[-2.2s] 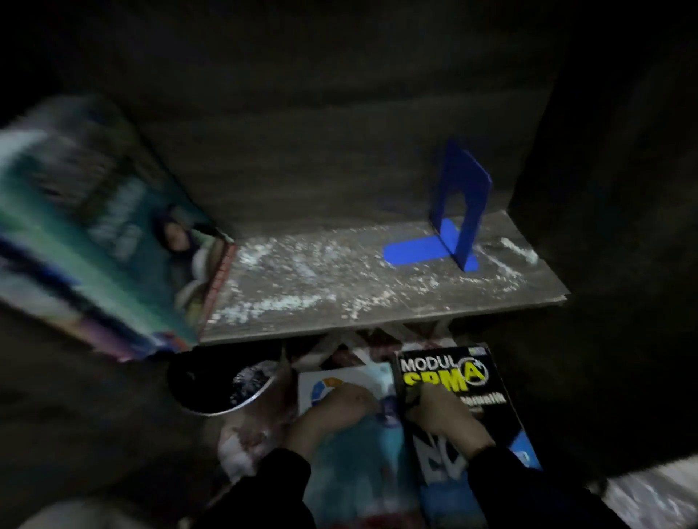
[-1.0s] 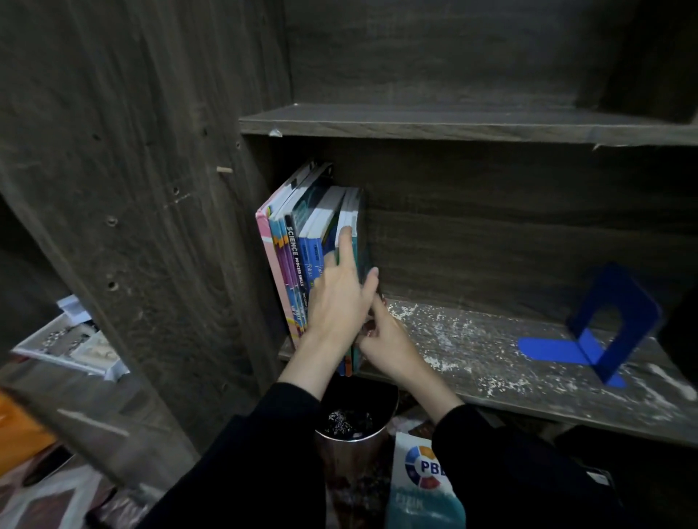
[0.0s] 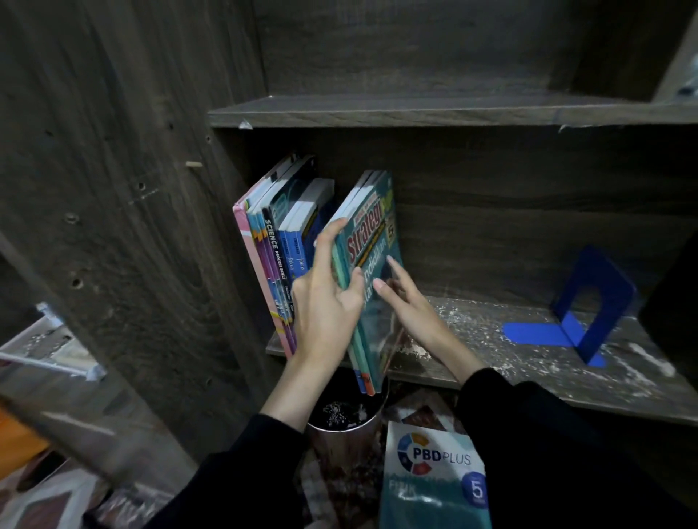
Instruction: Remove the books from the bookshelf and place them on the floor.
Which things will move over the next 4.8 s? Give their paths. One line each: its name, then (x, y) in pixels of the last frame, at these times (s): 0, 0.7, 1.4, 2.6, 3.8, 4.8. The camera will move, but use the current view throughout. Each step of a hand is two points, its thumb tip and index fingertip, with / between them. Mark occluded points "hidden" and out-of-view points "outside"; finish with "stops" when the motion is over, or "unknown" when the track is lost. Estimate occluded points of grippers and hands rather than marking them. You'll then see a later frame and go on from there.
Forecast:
teal Strategi Pendidikan Islam books: (369, 278) (491, 513) (454, 504) (414, 460) stops
blue and white Fokus Kimia books: (303, 240) (303, 240) (303, 240) (303, 240) (322, 244) (492, 458)
left hand: (360, 268)/(343, 218) (393, 410)/(374, 335) (415, 481)/(399, 431) (379, 363)/(393, 360) (335, 249)/(316, 201) (419, 361)/(404, 325)
right hand: (372, 275)/(384, 247) (510, 488)/(480, 407) (478, 517)/(482, 463) (381, 370)/(377, 364) (327, 313)/(327, 261) (514, 445)/(508, 356)

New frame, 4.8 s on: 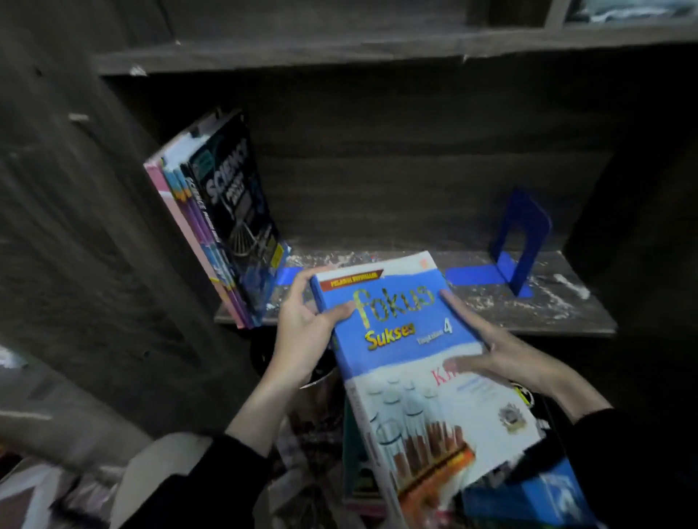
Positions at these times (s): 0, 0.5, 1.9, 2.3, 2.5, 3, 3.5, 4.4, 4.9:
blue and white Fokus Kimia books: (420, 382) (421, 473) (374, 416) stops
bunch of books with black Science cover: (224, 218) (224, 218) (224, 218) (234, 218) (238, 210) (301, 214) (287, 207) (402, 418) (497, 480)
left hand: (353, 305)/(335, 272) (382, 406)/(386, 377) (307, 265)/(303, 249) (211, 194)/(138, 131) (226, 193)/(165, 140) (292, 229)/(271, 165) (281, 210)/(271, 163) (328, 336)/(292, 269) (446, 430)/(433, 391)
right hand: (443, 370)/(438, 292) (447, 474)/(429, 399) (331, 322)/(317, 310) (231, 283)/(232, 211) (227, 292)/(233, 222) (272, 293)/(282, 232) (247, 281)/(273, 221) (422, 404)/(416, 339) (511, 464)/(499, 410)

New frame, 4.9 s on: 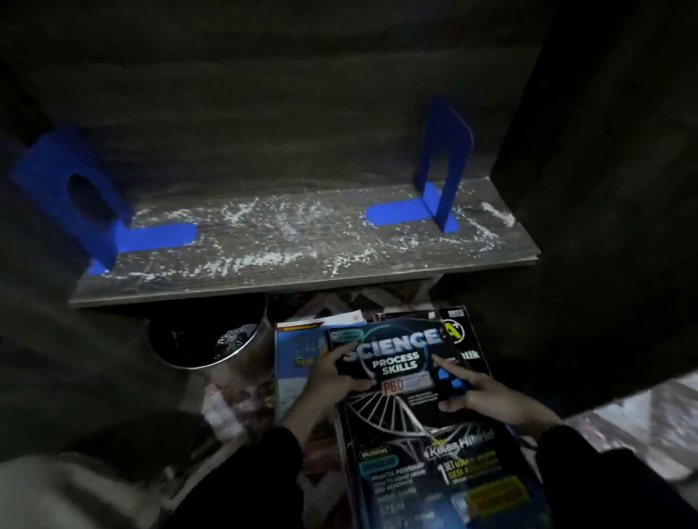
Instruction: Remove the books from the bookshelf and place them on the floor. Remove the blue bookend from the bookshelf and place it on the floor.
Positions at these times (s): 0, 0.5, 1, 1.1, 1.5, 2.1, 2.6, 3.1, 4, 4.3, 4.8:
bunch of books with black Science cover: (425, 425) (449, 377) (445, 378) (444, 377) (444, 378) (440, 378) (437, 368) stops
blue metal bookend: (438, 180) (438, 180) (438, 180) (438, 180) (438, 180) (438, 180) (438, 180) (438, 180) (437, 178) (430, 174) (358, 154)
left hand: (373, 386)/(360, 345) (410, 349)/(395, 317) (407, 347)/(395, 319) (406, 345)/(392, 316) (406, 346)/(397, 316) (403, 341)/(401, 317) (400, 369)/(401, 336) (414, 391)/(410, 375) (339, 258)/(346, 246) (329, 257)/(334, 246) (292, 244)/(296, 222)
right hand: (439, 408)/(427, 355) (466, 361)/(460, 320) (464, 371)/(465, 328) (463, 371)/(464, 328) (465, 361)/(467, 330) (469, 344)/(466, 339) (464, 370)/(462, 345) (422, 390)/(425, 384) (444, 163)/(447, 158) (453, 157)/(449, 140) (388, 129)/(380, 115)

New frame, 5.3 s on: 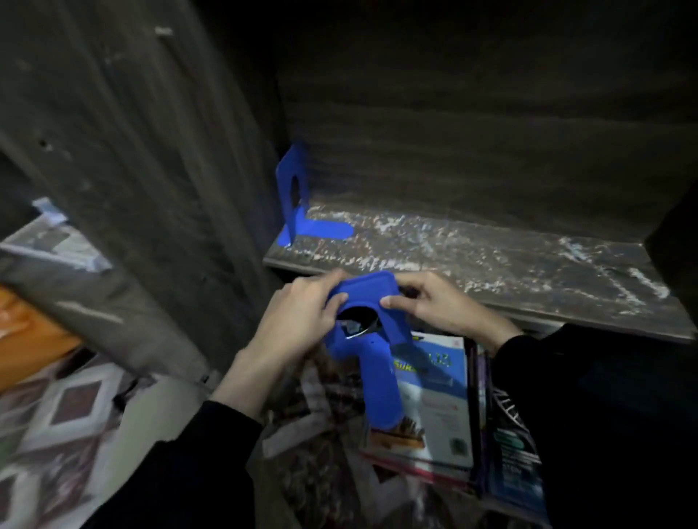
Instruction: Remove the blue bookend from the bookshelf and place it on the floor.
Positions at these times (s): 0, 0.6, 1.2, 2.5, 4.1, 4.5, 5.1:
blue metal bookend: (369, 333) (311, 420) (320, 415) (313, 401) (304, 420) stops
blue metal bookend: (297, 205) (297, 205) (297, 205) (297, 207) (336, 390) (332, 404) (332, 416)
left hand: (348, 292)/(348, 280) (290, 398)/(289, 400) (302, 414)/(296, 401) (285, 198)/(288, 149) (306, 414)/(305, 413) (293, 411)/(289, 408) (293, 413)/(285, 412)
right hand: (380, 300)/(368, 297) (363, 427)/(365, 378) (365, 437)/(378, 410) (382, 309)/(398, 268) (362, 374)/(356, 366) (346, 386)/(339, 378) (341, 401)/(331, 380)

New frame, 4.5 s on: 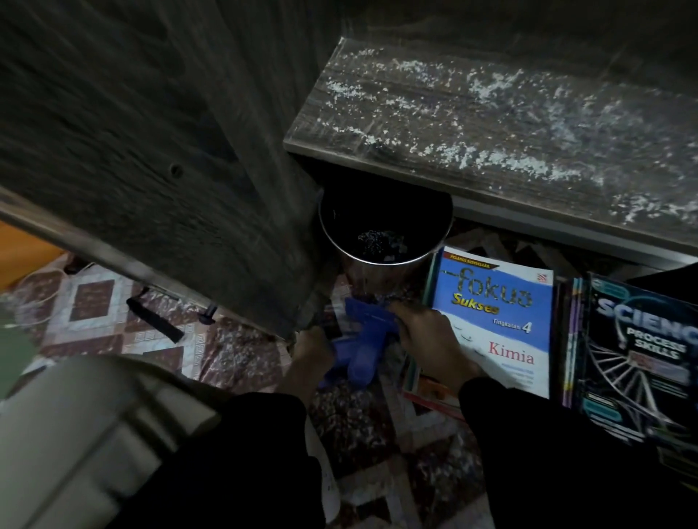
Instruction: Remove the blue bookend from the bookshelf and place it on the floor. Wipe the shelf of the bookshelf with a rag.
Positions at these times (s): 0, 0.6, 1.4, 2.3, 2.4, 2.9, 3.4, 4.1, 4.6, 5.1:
blue metal bookend: (371, 333) (369, 343) hidden hidden hidden hidden (360, 367) stops
light blue rag: hidden hidden hidden hidden hidden hidden (456, 267) (458, 277) (459, 227) (500, 113)
round metal waste bin: (385, 235) (385, 235) (385, 235) hidden hidden hidden (397, 233) (388, 237) (372, 255) (397, 249)
left hand: (327, 341)/(320, 334) (326, 343)/(316, 339) outside unknown
right hand: (397, 325)/(387, 312) (385, 335)/(373, 308) outside unknown

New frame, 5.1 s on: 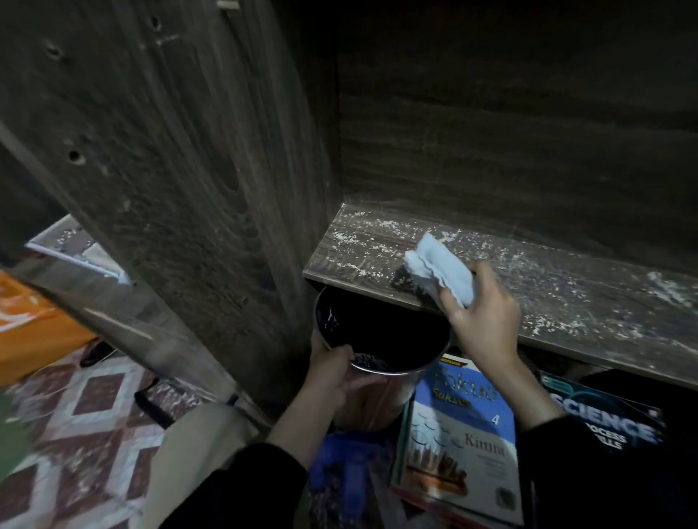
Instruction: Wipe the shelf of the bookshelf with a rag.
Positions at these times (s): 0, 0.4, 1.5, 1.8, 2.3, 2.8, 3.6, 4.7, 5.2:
light blue rag: (440, 269) (442, 253) (445, 230) (393, 238) (366, 268) (394, 249) (363, 215) (350, 276) (441, 263)
round metal waste bin: (382, 351) (376, 369) (380, 334) (378, 329) (363, 326) (364, 333) (359, 331) (371, 355) (394, 358)
left hand: (355, 361)/(338, 319) (333, 380)/(336, 338) (357, 344)/(347, 309) (357, 340)/(349, 305) (346, 337)/(336, 301) (346, 343)/(307, 300) (343, 347)/(314, 297) (355, 351)/(317, 305) (364, 349)/(332, 304)
right hand: (447, 287)/(463, 273) (449, 271)/(468, 259) (445, 248)/(449, 218) (404, 256)/(396, 229) (384, 288)/(365, 258) (405, 266)/(398, 234) (359, 222)/(365, 200) (376, 292)/(348, 262) (463, 289)/(449, 246)

